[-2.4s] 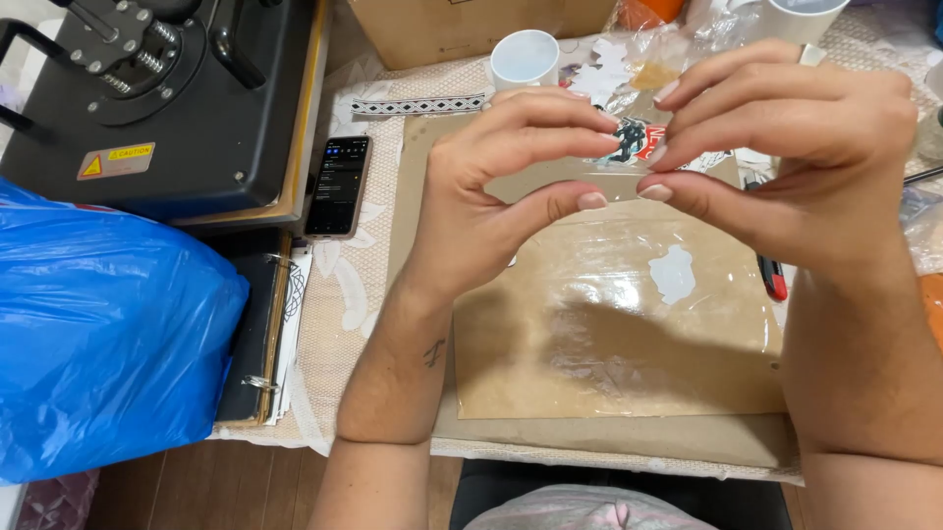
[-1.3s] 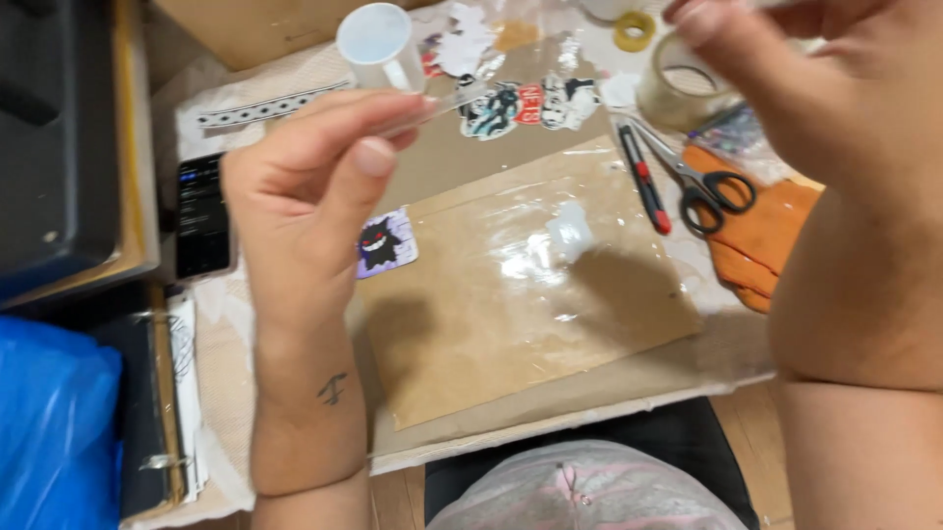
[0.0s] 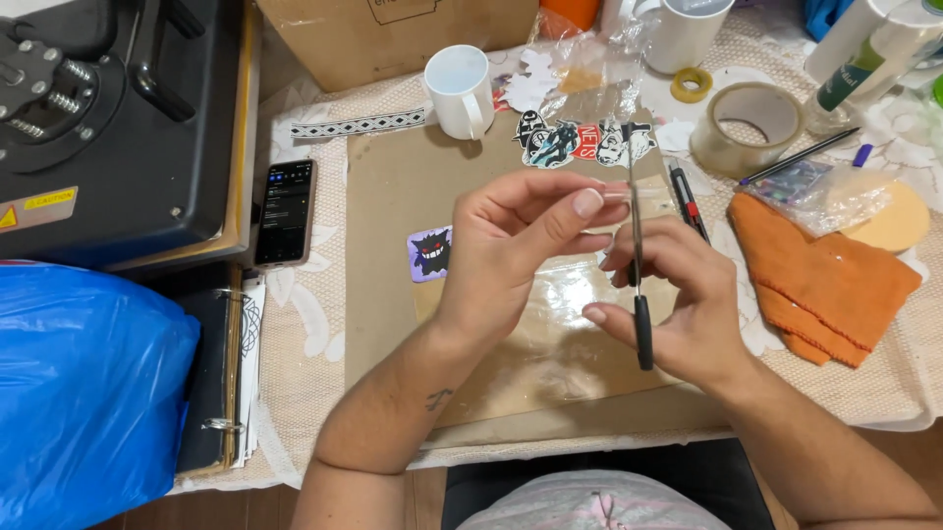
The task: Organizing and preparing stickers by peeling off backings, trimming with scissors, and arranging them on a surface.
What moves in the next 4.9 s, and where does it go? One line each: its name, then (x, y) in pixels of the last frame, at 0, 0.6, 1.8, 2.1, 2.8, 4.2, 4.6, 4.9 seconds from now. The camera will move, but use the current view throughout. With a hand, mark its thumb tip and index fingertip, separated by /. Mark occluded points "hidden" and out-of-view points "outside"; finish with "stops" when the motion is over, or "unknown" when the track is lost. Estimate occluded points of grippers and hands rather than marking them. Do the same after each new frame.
black-handled scissors: (639, 280) (638, 262) (593, 316) (603, 323) stops
cartoon rabbit sticker: (616, 256) (616, 256) (616, 256) (616, 256) (614, 258) (606, 315) (530, 239) (502, 219)
strip of clear tape: (619, 197) (622, 191) hidden hidden hidden hidden (464, 170) (397, 174)
left hand: (593, 202)/(601, 188) (598, 195)/(612, 173) (541, 161)/(532, 125) (500, 171)/(470, 123) (525, 209)/(566, 200) (568, 312)/(556, 296) (521, 261)/(461, 171) (452, 245)/(390, 179)
right hand: (585, 308)/(611, 268) (590, 261)/(605, 256) (626, 344)/(595, 302) (633, 281)/(616, 258) (624, 242)/(626, 248) (584, 277)/(569, 232) (558, 236)/(550, 228) (520, 218)/(513, 187)

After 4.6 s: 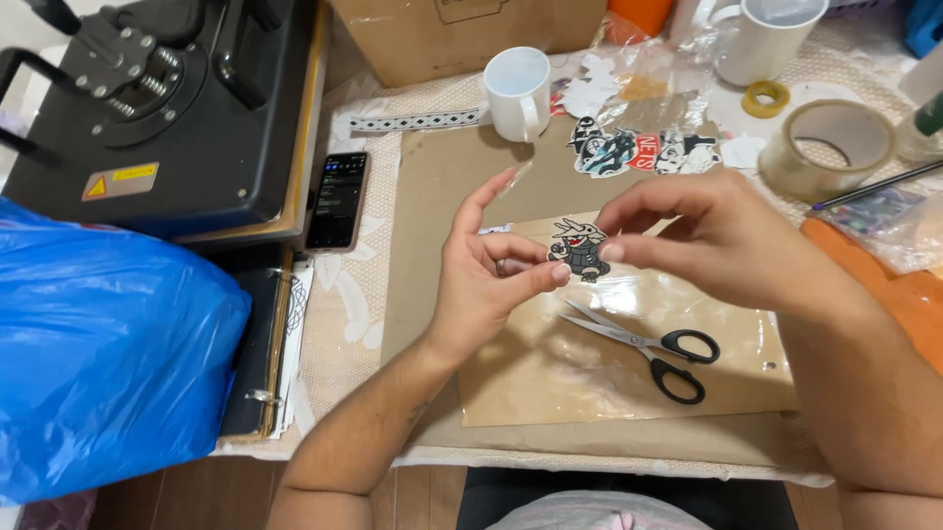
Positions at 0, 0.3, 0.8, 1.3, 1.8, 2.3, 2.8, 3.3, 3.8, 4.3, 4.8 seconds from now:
cartoon rabbit sticker: (579, 250) (547, 227) (535, 246) (530, 247) (526, 244) (517, 248) (527, 253) stops
strip of clear tape: (517, 175) (448, 174) (480, 192) (492, 197) (507, 201) hidden hidden hidden hidden hidden hidden
left hand: (566, 272)/(513, 176) (495, 249)/(441, 178) (505, 268)/(474, 197) (507, 269)/(489, 202) (507, 269)/(503, 206) (459, 209)/(438, 180) (410, 239)/(396, 217) (405, 299)/(399, 287) (439, 172)/(440, 181) (354, 401)/(311, 352) (311, 441)/(275, 416)
right hand: (607, 249)/(600, 241) (567, 227)/(562, 195) (548, 242)/(546, 213) (546, 242)/(543, 209) (536, 244)/(544, 210) (513, 263)/(498, 228) (390, 447)/(390, 424) (375, 459)/(361, 450) (376, 474)/(377, 475) (366, 429)/(372, 427) (393, 378)/(391, 381)

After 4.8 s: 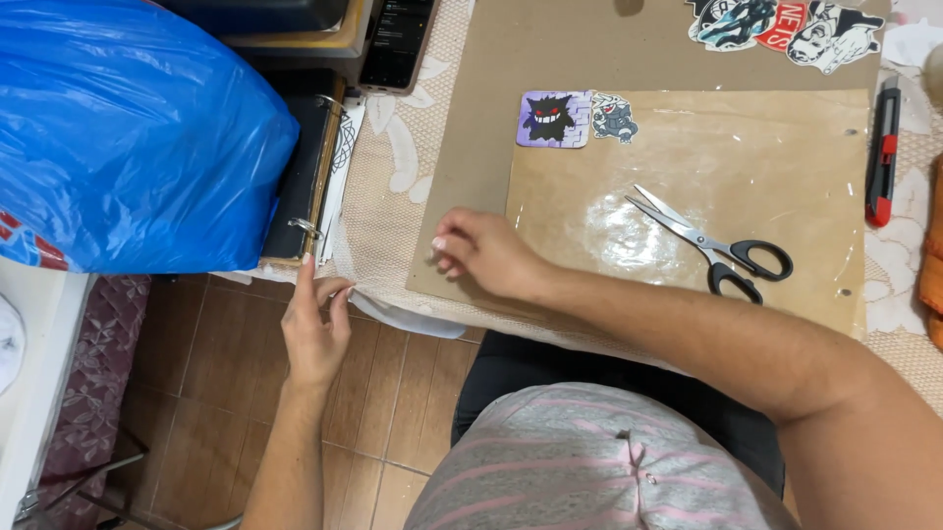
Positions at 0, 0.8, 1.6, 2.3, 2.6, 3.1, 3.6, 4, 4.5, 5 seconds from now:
black-handled scissors: (710, 246) (710, 246) (710, 246) (710, 246) (710, 246) (736, 250) (890, 212) (907, 187) (924, 179) (917, 138)
strip of clear tape: hidden (522, 144) (874, 62) outside outside (936, 40) outside outside outside hidden
left hand: (345, 289)/(314, 256) (516, 154)/(524, 134) (844, 97)/(878, 14) (925, 30)/outside outside (893, 38)/(915, 11) (920, 93)/outside (922, 84)/outside (930, 92)/outside (935, 107)/outside
right hand: (436, 242)/(433, 246) (448, 386)/(459, 367) (892, 76)/(905, 89) outside (766, 247)/(784, 174) (748, 285)/(736, 247) (776, 227)/(836, 205) (785, 201)/(832, 166) (824, 174)/(849, 177) (884, 165)/(881, 155)

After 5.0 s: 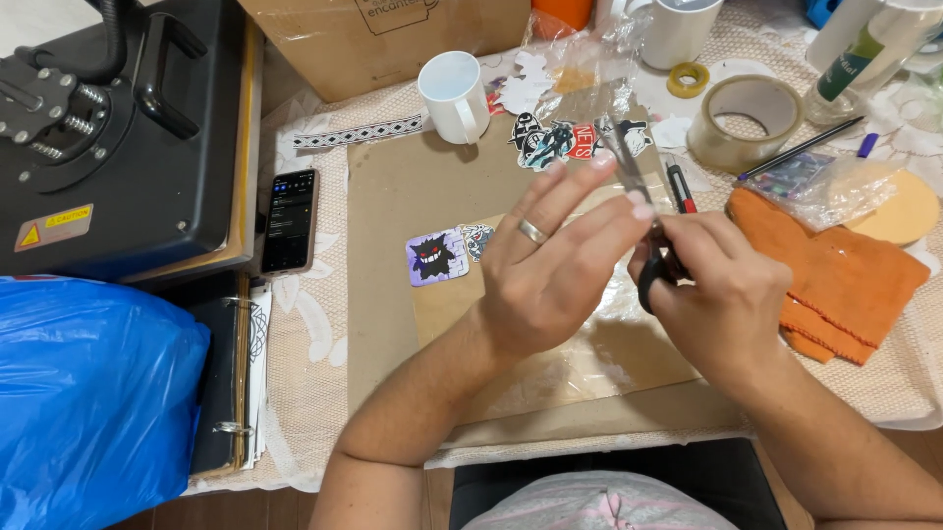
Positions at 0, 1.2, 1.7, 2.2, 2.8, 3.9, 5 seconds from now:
black-handled scissors: (648, 228) (614, 344) stops
white sticker backing paper: (672, 132) (666, 134) (672, 124) (633, 143) (609, 184) (606, 203) (515, 253)
left hand: (616, 230)/(639, 210) (425, 217)/(334, 215) (358, 232)/(264, 241) (568, 338)/(558, 323) (605, 307)/(612, 291) (548, 212)/(549, 205) (475, 268)/(445, 263)
right hand: (660, 235)/(652, 231) (670, 133)/(668, 107) (680, 130)/(682, 124) (664, 114)/(675, 59) (641, 161)/(657, 113) (627, 167)/(638, 128) (554, 253)/(551, 264)

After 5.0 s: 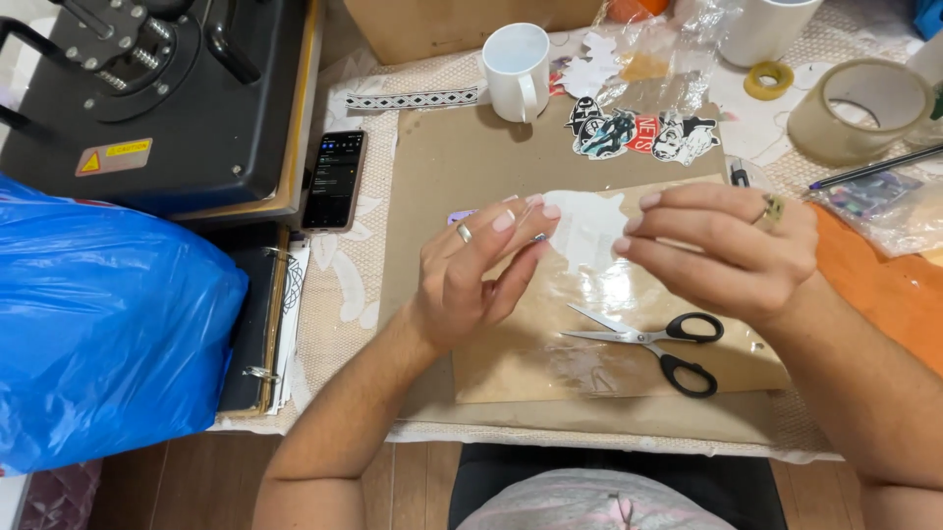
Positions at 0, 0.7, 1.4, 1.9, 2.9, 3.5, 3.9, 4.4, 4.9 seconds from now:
man-in-hat sticker: (585, 116) (585, 116) (585, 116) (580, 121) (581, 116) (623, 156) (656, 165) (670, 185) (688, 193)
white sticker backing paper: (586, 227) (616, 279) (779, 365) hidden hidden hidden hidden hidden hidden
strip of clear tape: hidden (569, 190) (495, 54) outside (232, 23) (459, 134) (647, 226) (675, 223) (681, 226)
left hand: (535, 240)/(515, 226) (584, 264)/(562, 188) (548, 160)/(474, 57) (420, 103)/(344, 1) (331, 127)/(215, 22) (469, 224)/(508, 208) (616, 242)/(612, 240) (640, 242)/(643, 236) (647, 253)/(646, 244)
right hand: (627, 232)/(619, 244) (648, 299)/(636, 291) (773, 380)/(790, 376) (580, 129)/(581, 104) (578, 126)/(590, 103) (674, 196)/(663, 202) (727, 222)/(683, 221) (747, 246)/(702, 228) (743, 244)/(708, 240)

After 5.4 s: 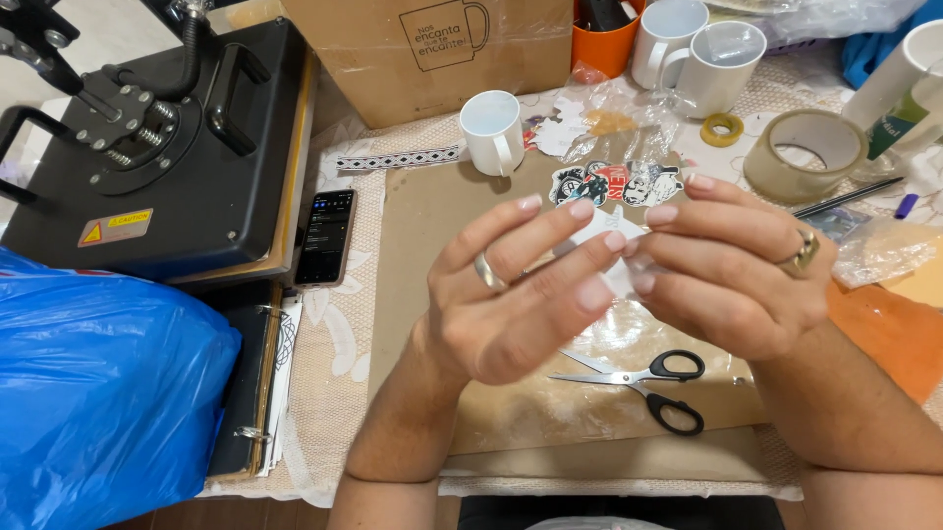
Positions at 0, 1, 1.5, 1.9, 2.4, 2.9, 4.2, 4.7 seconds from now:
man-in-hat sticker: (613, 247) (548, 262) stops
strip of clear tape: (548, 226) (494, 185) (521, 221) (520, 222) (519, 223) (518, 225) hidden hidden
clear plastic bag: (626, 121) (626, 121) (626, 121) (626, 121) (626, 121) (626, 121) (626, 121) (600, 121)
left hand: (596, 279)/(607, 258) (515, 247)/(490, 182) (516, 285)/(512, 226) (519, 284)/(512, 225) (519, 284)/(513, 225) (519, 285)/(514, 226) (500, 260)/(496, 229) (502, 262)/(496, 227)
right hand: (639, 293)/(648, 275) (559, 246)/(560, 234) (555, 254)/(557, 231) (554, 252)/(556, 230) (556, 253)/(553, 227) (556, 263)/(554, 229) (573, 221)/(583, 194) (644, 146)/(630, 113)

